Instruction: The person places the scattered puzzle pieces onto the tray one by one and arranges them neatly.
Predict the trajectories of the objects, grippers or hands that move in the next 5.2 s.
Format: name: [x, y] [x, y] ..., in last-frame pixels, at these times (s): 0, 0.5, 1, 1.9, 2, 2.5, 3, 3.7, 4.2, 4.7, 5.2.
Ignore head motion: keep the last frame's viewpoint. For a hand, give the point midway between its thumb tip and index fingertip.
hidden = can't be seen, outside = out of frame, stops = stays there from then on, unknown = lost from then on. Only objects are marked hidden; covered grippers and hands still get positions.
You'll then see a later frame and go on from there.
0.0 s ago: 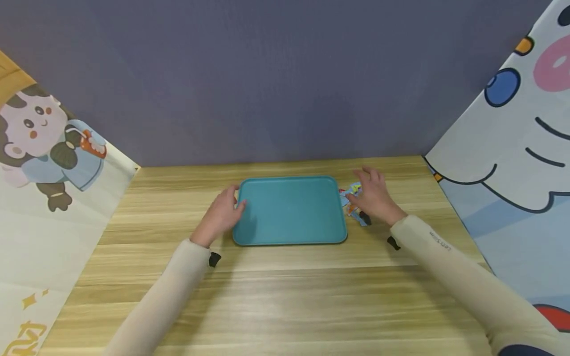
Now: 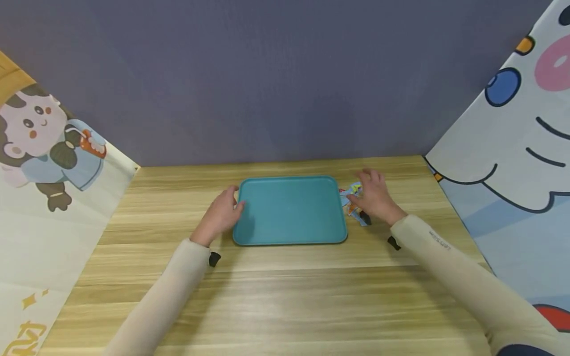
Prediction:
small light blue triangular puzzle piece: [344, 201] [344, 201] [344, 201] [344, 201] [344, 201] [344, 201] [348, 195] [310, 191] [284, 197] [262, 199] [249, 200]
left hand: [243, 194] [239, 204] stops
right hand: [356, 184] [353, 193] [349, 194] [352, 196] [352, 196] [348, 197] [349, 196] [312, 192] [286, 198] [262, 200] [249, 200]

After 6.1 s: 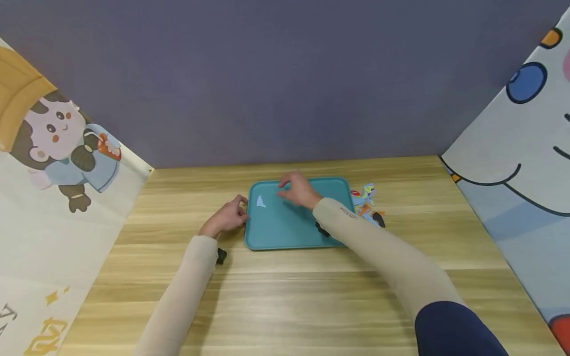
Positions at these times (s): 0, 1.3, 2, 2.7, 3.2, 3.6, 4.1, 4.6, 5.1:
curved blue and yellow puzzle piece: [359, 201] [359, 201] [359, 201] [359, 199] [361, 196] [364, 191] [342, 189] [311, 193] [291, 200]
right hand: [280, 191] [363, 186] [365, 194] [366, 193] [366, 194] [365, 191] [346, 188] [314, 194] [291, 202]

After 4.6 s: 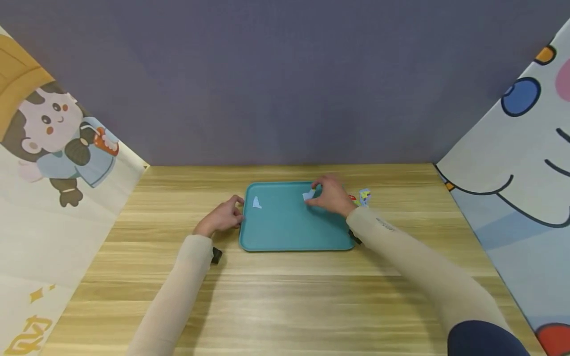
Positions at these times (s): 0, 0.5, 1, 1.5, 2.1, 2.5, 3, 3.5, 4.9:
curved blue and yellow puzzle piece: [308, 196] [287, 202] [275, 204] [270, 203] stops
right hand: [311, 196] [288, 204] [276, 205] [271, 204] [301, 190] [326, 188] [361, 191] [369, 202] [370, 202]

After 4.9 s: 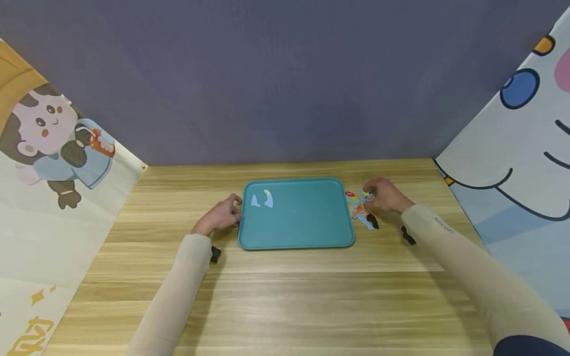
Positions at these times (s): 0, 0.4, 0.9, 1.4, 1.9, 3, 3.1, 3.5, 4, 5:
blue puzzle piece with yellow pattern: [365, 196] [361, 189] [328, 192] [303, 197] [288, 198] [282, 198] stops
right hand: [368, 198] [364, 192] [331, 195] [304, 200] [288, 203] [284, 196] [288, 193] [304, 186] [336, 183] [354, 199]

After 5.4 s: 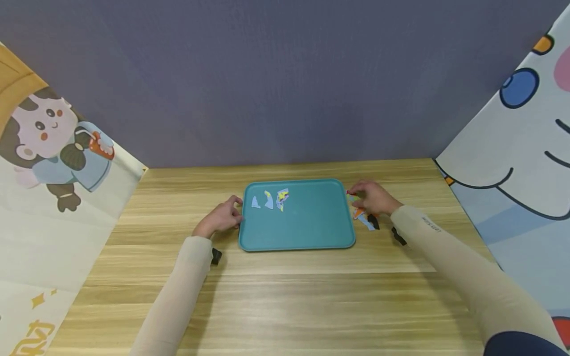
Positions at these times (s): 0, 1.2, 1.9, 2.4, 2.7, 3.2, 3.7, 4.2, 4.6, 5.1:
rounded red and yellow puzzle piece: [352, 197] [339, 186] [312, 192] [302, 198] [297, 197] stops
right hand: [353, 200] [341, 192] [312, 198] [302, 204] [298, 203] [297, 203] [316, 195] [340, 198] [358, 204] [365, 214]

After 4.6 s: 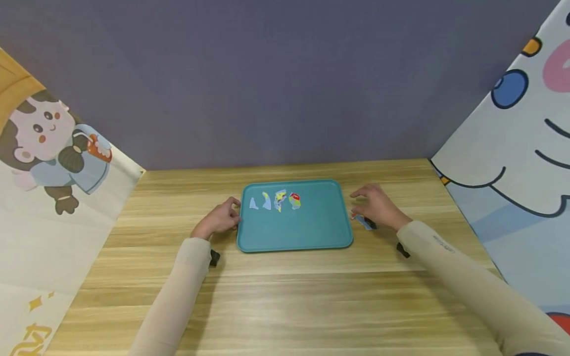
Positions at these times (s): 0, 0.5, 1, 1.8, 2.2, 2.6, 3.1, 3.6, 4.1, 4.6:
small orange puzzle piece: hidden [357, 212] [356, 211] [352, 201] [339, 198] [324, 198] [314, 200] stops
right hand: [355, 204] [362, 214] [357, 214] [354, 204] [341, 200] [325, 200] [315, 202] [310, 202] [310, 202] [323, 199]

